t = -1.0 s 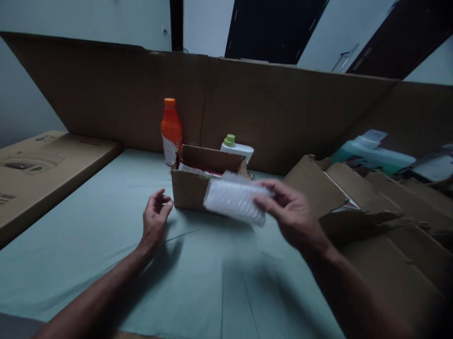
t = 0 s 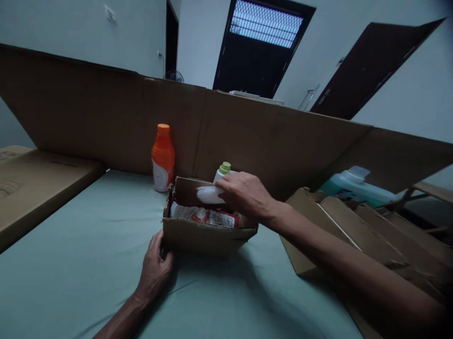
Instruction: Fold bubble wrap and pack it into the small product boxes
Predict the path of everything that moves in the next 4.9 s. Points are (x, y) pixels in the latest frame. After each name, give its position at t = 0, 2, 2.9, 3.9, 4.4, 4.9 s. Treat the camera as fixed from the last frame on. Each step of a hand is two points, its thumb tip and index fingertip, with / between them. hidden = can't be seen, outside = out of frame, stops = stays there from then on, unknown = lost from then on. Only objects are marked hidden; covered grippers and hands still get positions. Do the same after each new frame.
folded bubble wrap piece: (211, 195) (212, 215) (212, 215) (212, 215) hidden hidden
cardboard box with red-and-white pouch: (207, 222) (207, 223) outside outside stops
left hand: (170, 247)/(169, 230) (177, 243)/(169, 221) outside/(246, 303) outside outside outside
right hand: (222, 192)/(218, 190) (229, 250)/(229, 230) outside outside unknown

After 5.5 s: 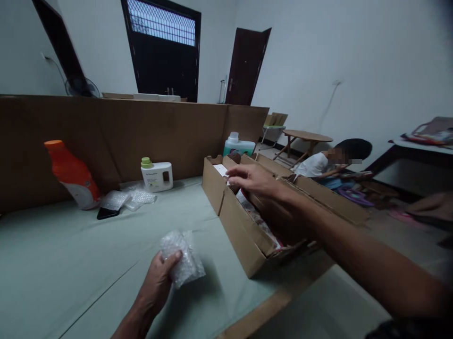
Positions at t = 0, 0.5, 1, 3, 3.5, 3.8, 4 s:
folded bubble wrap piece: (182, 258) (179, 253) (175, 256) (178, 249) (157, 218) (156, 204) (156, 187)
left hand: (183, 248)/(184, 251) (176, 246)/(177, 250) (173, 248)/(174, 249) (180, 241)/(173, 239) (156, 208)/(152, 210) unknown
right hand: (225, 186)/(221, 183) (233, 159)/(233, 172) (227, 175)/(231, 178) (293, 219)/(286, 217) unknown

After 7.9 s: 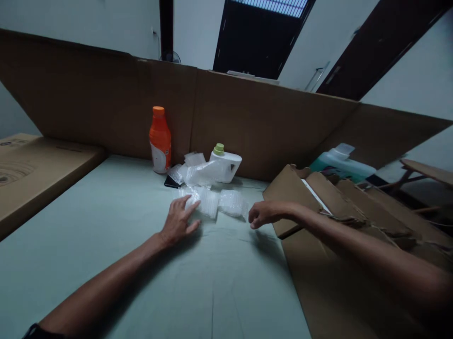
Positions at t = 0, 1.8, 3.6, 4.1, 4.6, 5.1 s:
cardboard box with red-and-white pouch: (347, 282) (210, 288) (202, 225) (207, 227) stops
long bubble wrap strip: (233, 203) (233, 203) (233, 203) (233, 203) (247, 228) (270, 266)

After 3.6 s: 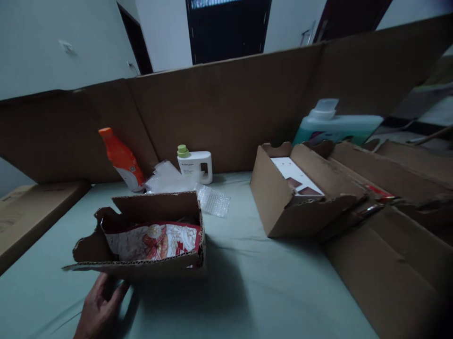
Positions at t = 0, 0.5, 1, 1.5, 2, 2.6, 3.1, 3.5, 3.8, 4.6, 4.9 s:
cardboard box with red-and-white pouch: (145, 240) (149, 242) (142, 243) (142, 243) (153, 217) stops
long bubble wrap strip: (214, 201) (214, 201) (226, 227) (249, 276) (244, 290) outside outside outside outside (147, 317) (147, 318)
left hand: (130, 275)/(127, 266) (125, 273)/(122, 260) (125, 276)/(124, 259) (130, 283)/(124, 256) (143, 246)/(140, 225) outside/(134, 337) outside outside outside outside outside

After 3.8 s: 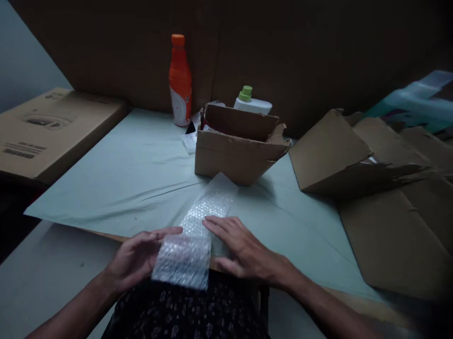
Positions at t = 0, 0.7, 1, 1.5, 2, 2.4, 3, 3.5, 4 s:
cardboard box with red-and-white pouch: (239, 146) (239, 146) (239, 146) (239, 146) (239, 146) (239, 146) (242, 145) (239, 136) (239, 147)
long bubble wrap strip: (198, 231) (214, 211) (216, 211) (218, 210) (215, 206) (218, 224) (335, 121) (232, 153) hidden
left hand: (162, 235)/(182, 234) (187, 245)/(202, 229) (194, 239)/(205, 238) (206, 230)/(210, 216) (204, 213)/(202, 197) (213, 223)/(206, 198) (217, 155)/(228, 152) (216, 151)/(232, 136) (214, 156)/(206, 142)
right hand: (217, 250)/(203, 221) (227, 222)/(229, 198) (216, 254)/(211, 238) (219, 240)/(215, 229) (224, 224)/(219, 215) (227, 234)/(223, 208) (338, 135)/(339, 124) (242, 153)/(240, 153) (262, 168)/(265, 164)

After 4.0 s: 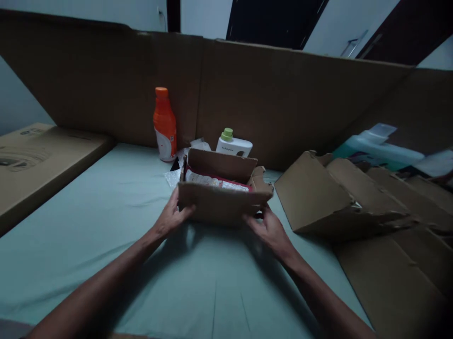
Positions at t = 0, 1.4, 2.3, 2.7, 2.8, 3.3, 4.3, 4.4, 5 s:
cardboard box with red-and-white pouch: (221, 191) (130, 199) (63, 122) stops
cardboard box with white carton: (327, 198) (327, 198) (327, 198) (327, 198) (327, 198) (327, 200) (188, 224) (180, 219) (171, 218)
clear bubble wrap sheet: hidden (189, 163) (189, 163) (189, 163) (189, 163) (189, 163) (189, 163) (189, 163) (247, 173)
left hand: (194, 204)/(187, 184) (98, 246)/(64, 220) (71, 145)/(25, 130) (93, 167)/(79, 155) (119, 192)/(118, 182) (169, 238)/(174, 224) unknown
right hand: (246, 216)/(249, 208) (157, 199)/(162, 189) (104, 171)/(100, 162) (142, 198)/(138, 193) (157, 208)/(153, 203) (328, 189)/(327, 187) (240, 250)/(223, 246) (235, 236)/(222, 232) (255, 179)/(252, 182)

